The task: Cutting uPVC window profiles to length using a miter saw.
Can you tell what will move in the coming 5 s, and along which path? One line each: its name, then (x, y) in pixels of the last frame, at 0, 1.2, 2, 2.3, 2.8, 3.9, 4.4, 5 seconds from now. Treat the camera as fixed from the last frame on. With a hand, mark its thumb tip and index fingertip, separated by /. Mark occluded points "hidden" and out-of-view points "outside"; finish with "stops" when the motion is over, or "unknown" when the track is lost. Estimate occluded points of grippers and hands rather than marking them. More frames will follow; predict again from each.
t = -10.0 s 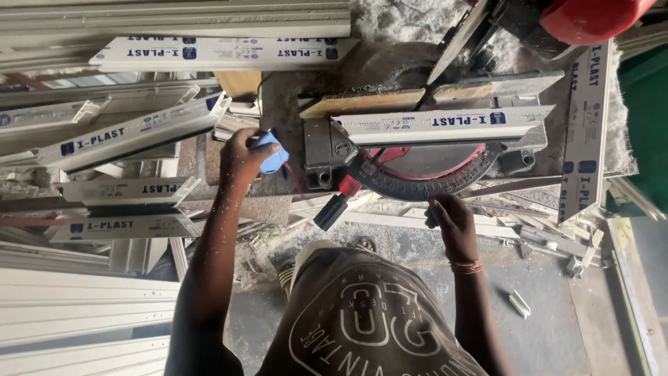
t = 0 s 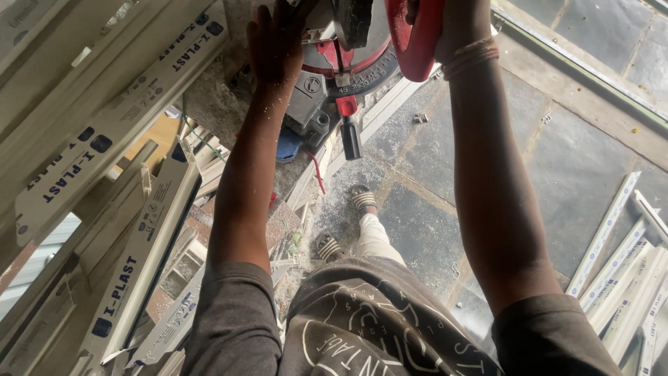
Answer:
narrow white uPVC profile with black seal: (319, 26) (322, 21) (322, 23) (322, 21) (321, 21) (313, 3) outside outside
red and grey miter saw: (350, 52) (351, 51) (349, 52) (350, 49) (348, 49) hidden hidden (330, 27)
left hand: (291, 24)/outside (297, 17)/outside (294, 19)/outside (291, 19)/outside (295, 20)/outside (289, 14)/outside (285, 13)/(283, 14) (279, 43)/(267, 45)
right hand: outside outside/(418, 1) outside/(418, 3) outside outside/(416, 9) unknown

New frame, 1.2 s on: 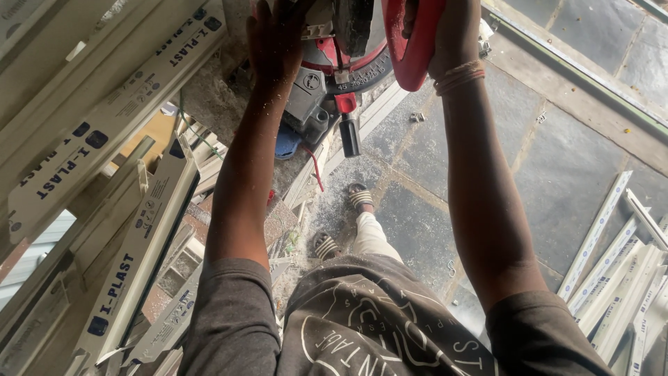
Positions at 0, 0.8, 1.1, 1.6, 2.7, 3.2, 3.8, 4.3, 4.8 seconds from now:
narrow white uPVC profile with black seal: (319, 21) (319, 23) (319, 21) (318, 20) (310, 3) outside outside outside outside
red and grey miter saw: (350, 50) (348, 51) (348, 49) (347, 48) hidden hidden (317, 30) stops
left hand: (294, 16)/outside (291, 19)/outside (288, 19)/outside (292, 20)/outside (286, 14)/outside (282, 13)/(280, 14) (277, 43)/(264, 45) (276, 59)/(257, 59) (282, 67)/(264, 74)

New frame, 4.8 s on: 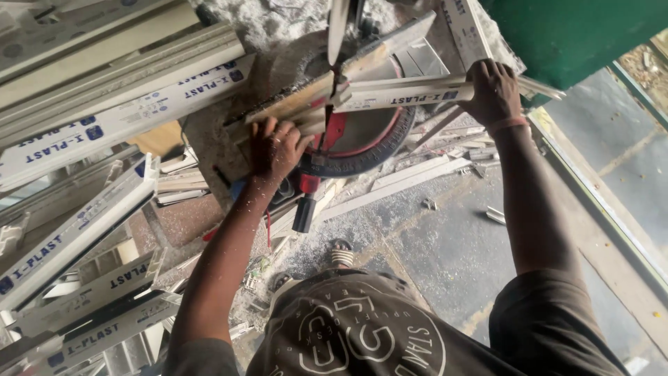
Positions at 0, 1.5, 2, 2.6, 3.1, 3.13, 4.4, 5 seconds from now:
narrow white uPVC profile with black seal: (409, 92) (369, 305) (292, 338) outside outside outside outside outside
wide white uPVC profile with double logo: (115, 331) (115, 331) (115, 331) (115, 331) outside outside outside (195, 361)
left hand: (312, 138)/(294, 139) (361, 315)/(355, 293) (286, 364)/(280, 354) outside outside outside outside outside
right hand: (458, 97)/(473, 79) (420, 322)/(419, 291) (372, 313)/(365, 294) (239, 336)/(231, 347) (177, 348)/(149, 342) (175, 343)/(144, 336) outside/(204, 347) (220, 332)/(208, 311)

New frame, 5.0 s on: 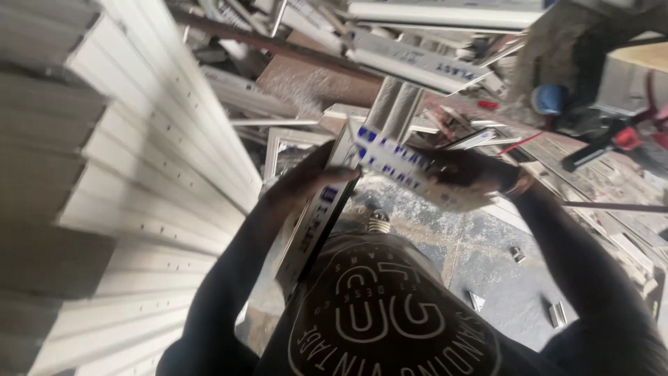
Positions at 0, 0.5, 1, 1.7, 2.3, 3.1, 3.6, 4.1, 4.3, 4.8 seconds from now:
narrow white uPVC profile with black seal: (319, 209) (333, 147) (337, 154) (334, 160) (338, 178) (335, 142) (339, 135) (342, 133) (342, 138) (337, 169)
wide white uPVC profile with double logo: (420, 167) (416, 76) (423, 84) (413, 87) (410, 119) (427, 43) (434, 38) (439, 33) (442, 38) (442, 97)
left hand: (354, 171)/(364, 145) (347, 86)/(352, 77) (343, 85)/(351, 81) (345, 103)/(349, 88) (351, 136)/(352, 115) (345, 45)/(358, 49) (340, 27)/(359, 38) (346, 20)/(362, 31) (346, 28)/(364, 36) (335, 111)/(355, 81)
right hand: (431, 171)/(416, 148) (433, 83)/(405, 52) (428, 86)/(401, 61) (427, 87)/(400, 66) (442, 118)/(410, 100) (435, 36)/(417, 14) (433, 38)/(415, 20) (443, 33)/(432, 12) (451, 33)/(430, 16) (475, 92)/(441, 66)

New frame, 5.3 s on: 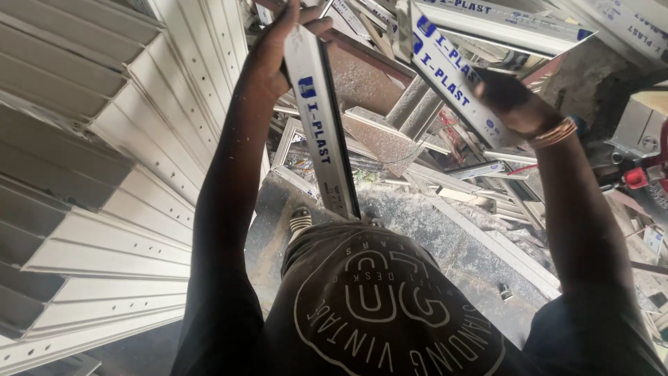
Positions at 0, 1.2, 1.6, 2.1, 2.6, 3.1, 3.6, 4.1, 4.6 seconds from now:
narrow white uPVC profile with black seal: (318, 123) (335, 134) (329, 105) (429, 165) (471, 189) (437, 184) (464, 171) (462, 178) (520, 181)
left hand: (293, 10)/(314, 5) (338, 157)/(348, 144) (329, 98)/(334, 90) (393, 176)/(407, 190) (417, 224)/(418, 171) (431, 187)/(430, 175) (420, 171)/(420, 166) (409, 214)/(410, 212) (461, 226)/(462, 176)
right hand: (474, 91)/(471, 102) (453, 114)/(461, 86) (408, 184)/(396, 148) (530, 159)/(522, 135) (454, 214)/(508, 185) (459, 230)/(509, 176) (520, 192)/(507, 173) (521, 169)/(513, 164) (579, 174)/(590, 160)

